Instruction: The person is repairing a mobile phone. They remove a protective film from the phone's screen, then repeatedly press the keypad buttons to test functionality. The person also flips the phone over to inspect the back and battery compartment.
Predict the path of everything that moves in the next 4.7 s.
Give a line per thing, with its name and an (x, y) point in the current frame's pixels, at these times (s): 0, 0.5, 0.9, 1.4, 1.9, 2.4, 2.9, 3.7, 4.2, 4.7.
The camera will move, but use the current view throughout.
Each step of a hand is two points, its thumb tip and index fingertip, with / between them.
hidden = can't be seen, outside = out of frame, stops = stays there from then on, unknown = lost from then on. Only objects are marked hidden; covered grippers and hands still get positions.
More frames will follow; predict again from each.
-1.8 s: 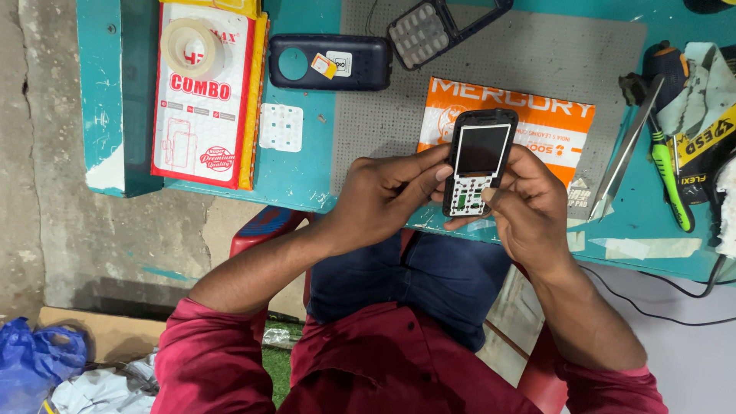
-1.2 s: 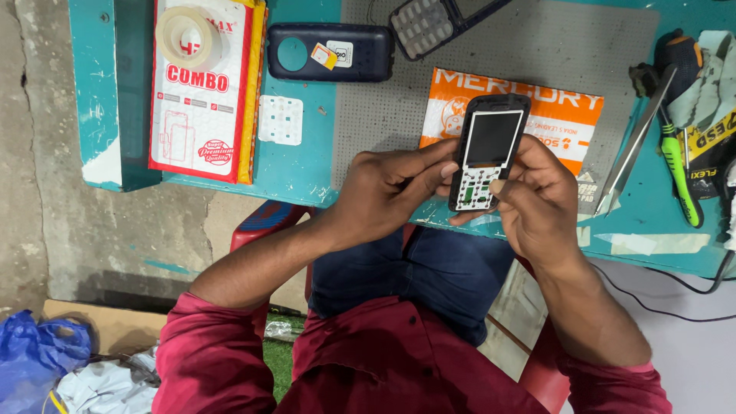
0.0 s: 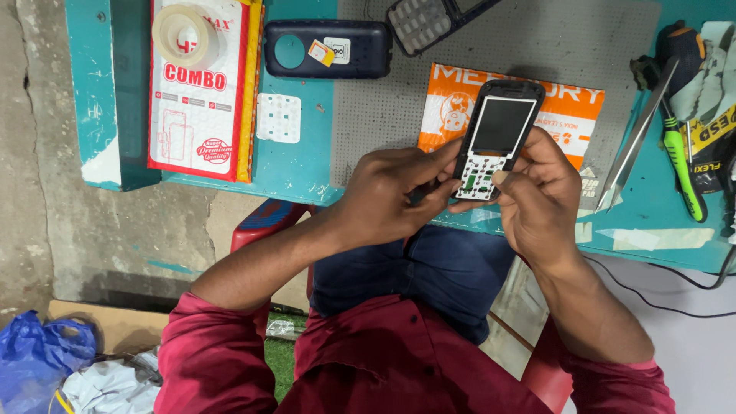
black keypad phone with exposed circuit board: (497, 141) (497, 142) (497, 141) (496, 144) (496, 146) (493, 147) (494, 147) (493, 147) (490, 144) (476, 187)
right hand: (499, 173)/(490, 133) (502, 173)/(490, 137) (499, 172)/(490, 132) (500, 173)/(490, 136) (498, 171)/(490, 139) (500, 173)/(489, 138) (500, 173)/(489, 138) (498, 174)/(489, 135) (496, 170)/(487, 130) (499, 197)/(472, 148)

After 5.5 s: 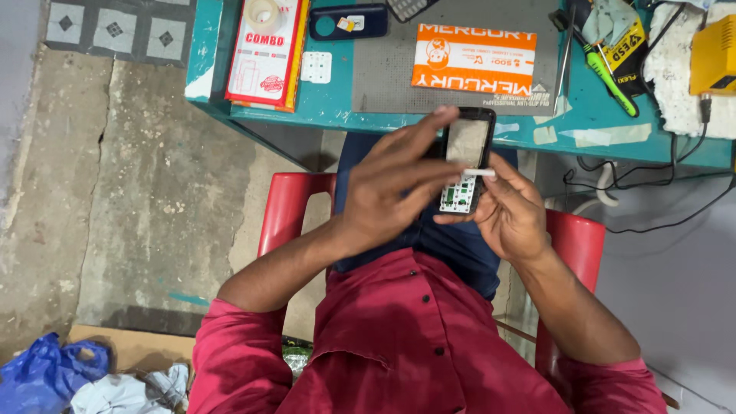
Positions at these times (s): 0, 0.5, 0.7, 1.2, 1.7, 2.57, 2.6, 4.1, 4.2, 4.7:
black keypad phone with exposed circuit board: (466, 163) (469, 204) (470, 204) (447, 216) (453, 123) (464, 82) (466, 81) (467, 73) stops
left hand: (451, 184)/(461, 164) (441, 269)/(453, 270) (437, 276)/(448, 271) (421, 249)/(423, 199) (437, 101)/(448, 129) (456, 64)/(466, 76) (458, 65)/(467, 76) (461, 55)/(444, 84) (456, 53)/(444, 84) (453, 51)/(464, 66)
right hand: (496, 172)/(475, 148) (506, 209)/(478, 187) (504, 218)/(477, 192) (480, 223)/(445, 199) (491, 123)/(450, 121) (486, 59)/(484, 59) (488, 56)/(486, 52) (473, 66)/(469, 51) (478, 66)/(473, 47) (486, 69)/(475, 57)

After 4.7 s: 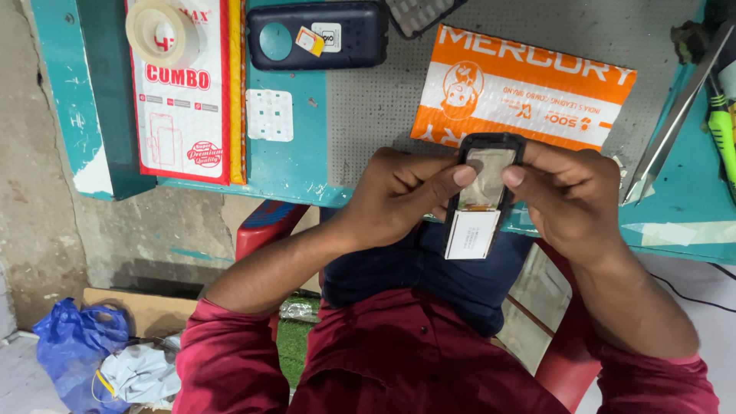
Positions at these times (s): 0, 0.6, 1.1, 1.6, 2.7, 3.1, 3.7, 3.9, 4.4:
black keypad phone with exposed circuit board: (483, 194) (483, 183) (483, 180) (487, 180) (501, 274) (511, 274) (510, 264) stops
left hand: (460, 175)/(477, 184) (465, 180)/(472, 187) (468, 190)/(482, 178) (468, 188)/(483, 181) (456, 306)/(486, 244) (461, 307)/(483, 243) (465, 293)/(485, 230) (467, 291)/(486, 227) (476, 286)/(502, 234)
right hand: (512, 176)/(499, 151) (502, 174)/(492, 142) (488, 183)/(484, 133) (496, 189)/(492, 135) (470, 320)/(570, 288) (490, 325)/(576, 285) (483, 326)/(560, 273) (507, 354)/(556, 289) (535, 387)/(567, 306)

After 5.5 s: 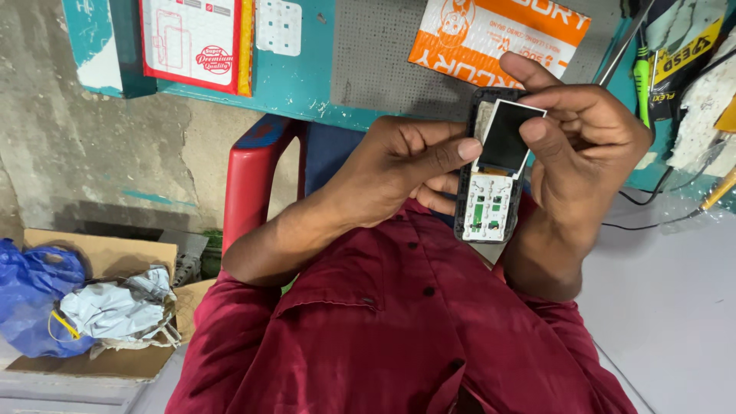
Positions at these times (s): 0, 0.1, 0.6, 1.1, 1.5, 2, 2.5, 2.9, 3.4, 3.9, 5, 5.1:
black keypad phone with exposed circuit board: (495, 167) (497, 172) (500, 170) (508, 171) (525, 177) (519, 181) (512, 172) (518, 167) (521, 164) (521, 160) (509, 130) (508, 125)
left hand: (465, 143)/(493, 139) (472, 150)/(501, 148) (469, 141)/(498, 143) (470, 141)/(504, 149) (479, 145)/(513, 153) (485, 163)/(517, 158) (490, 178)/(522, 160) (488, 167)/(519, 133) (492, 153)/(517, 135) (497, 151)/(520, 127) (489, 128)/(508, 119) (488, 123)/(507, 117)
right hand: (530, 121)/(536, 98) (529, 128)/(538, 96) (537, 138)/(546, 108) (541, 132)/(536, 109) (566, 138)/(552, 113) (560, 132)/(571, 104) (538, 161)/(577, 94) (546, 168)/(588, 116) (544, 167)/(584, 129) (542, 161)/(579, 136) (541, 135)/(586, 76) (523, 152)/(549, 84)

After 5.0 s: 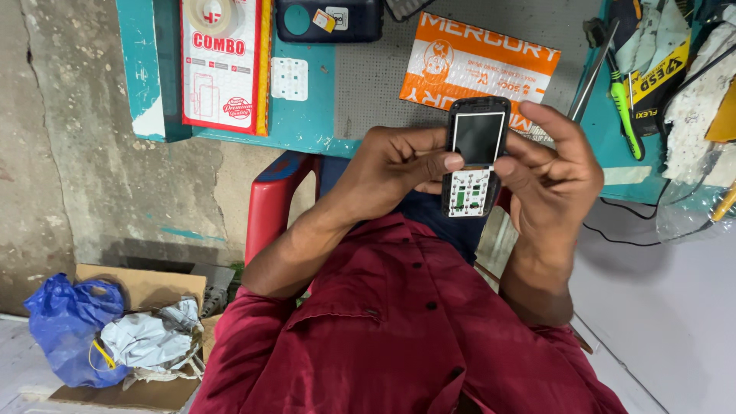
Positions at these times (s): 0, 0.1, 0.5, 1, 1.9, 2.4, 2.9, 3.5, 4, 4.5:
black keypad phone with exposed circuit board: (474, 159) (473, 154) (469, 150) (466, 148) (467, 146) (490, 115) (487, 101) (489, 98) (482, 124) (486, 129)
left hand: (454, 158)/(474, 149) (453, 154)/(471, 148) (450, 152)/(467, 137) (446, 151)/(463, 130) (443, 149)/(456, 121) (410, 107)/(421, 82) (409, 108)/(421, 85) (409, 198)/(417, 194) (416, 242)/(414, 232) (416, 233)/(424, 227)
right hand: (502, 161)/(532, 111) (490, 176)/(505, 118) (482, 179)/(487, 123) (474, 170)/(484, 120) (475, 166)/(483, 120) (494, 143)/(499, 92) (492, 129)/(497, 80) (497, 130)/(506, 83) (493, 141)/(497, 94) (496, 149)/(504, 101)

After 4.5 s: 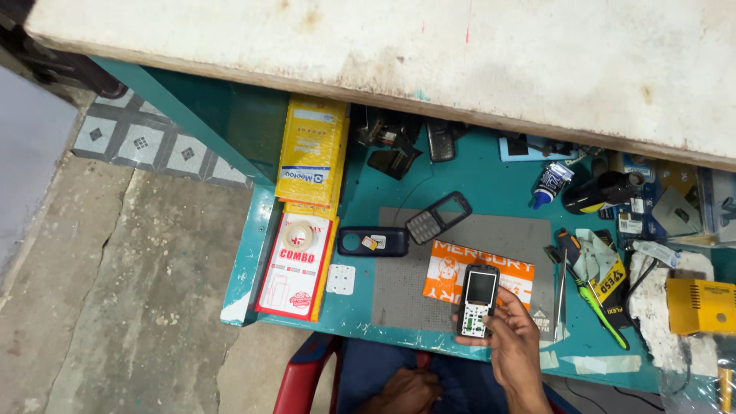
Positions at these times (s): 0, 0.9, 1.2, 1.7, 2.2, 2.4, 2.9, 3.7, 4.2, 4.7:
black keypad phone with exposed circuit board: (477, 302) (473, 310) (472, 308) (469, 299) (468, 298) (468, 294) (471, 286) stops
left hand: (429, 404)/(436, 398) (436, 366)/(436, 360) (435, 362)/(435, 356) (441, 392)/(439, 396) (431, 393)/(433, 385) (434, 401)/(422, 384) (429, 388)/(424, 384) (431, 392)/(427, 384) (431, 387)/(431, 383) (429, 402)/(436, 377)
right hand: (486, 317)/(486, 284) (483, 322)/(487, 291) (485, 317)/(484, 287) (479, 316)/(477, 283) (477, 311)/(475, 280) (477, 307)/(474, 277) (478, 299)/(477, 271) (480, 299)/(479, 270) (482, 299)/(482, 270) (485, 303)/(484, 268)

